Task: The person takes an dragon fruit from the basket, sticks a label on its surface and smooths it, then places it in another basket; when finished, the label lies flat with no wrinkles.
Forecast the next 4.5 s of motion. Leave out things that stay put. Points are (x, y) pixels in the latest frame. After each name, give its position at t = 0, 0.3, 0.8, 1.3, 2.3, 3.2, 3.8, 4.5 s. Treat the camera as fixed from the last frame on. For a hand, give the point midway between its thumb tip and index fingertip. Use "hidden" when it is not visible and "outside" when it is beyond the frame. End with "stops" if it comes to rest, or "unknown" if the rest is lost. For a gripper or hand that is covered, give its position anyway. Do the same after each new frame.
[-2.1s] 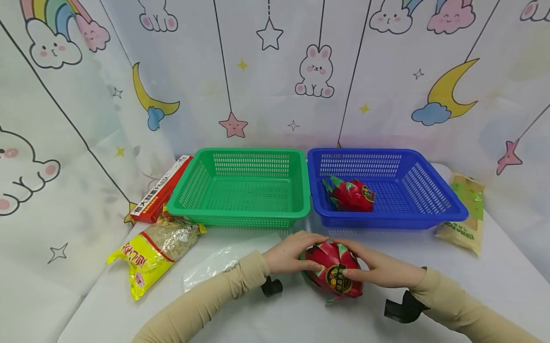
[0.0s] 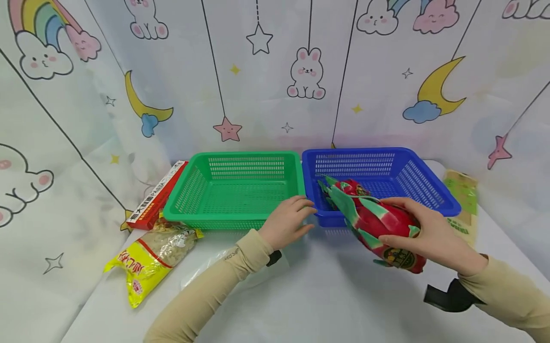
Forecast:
red dragon fruit with round label: (387, 232) (394, 210) (398, 187) (399, 163) (398, 181) (393, 191) stops
right hand: (385, 219) (399, 193) (400, 168) (400, 146) (395, 167) (393, 178) stops

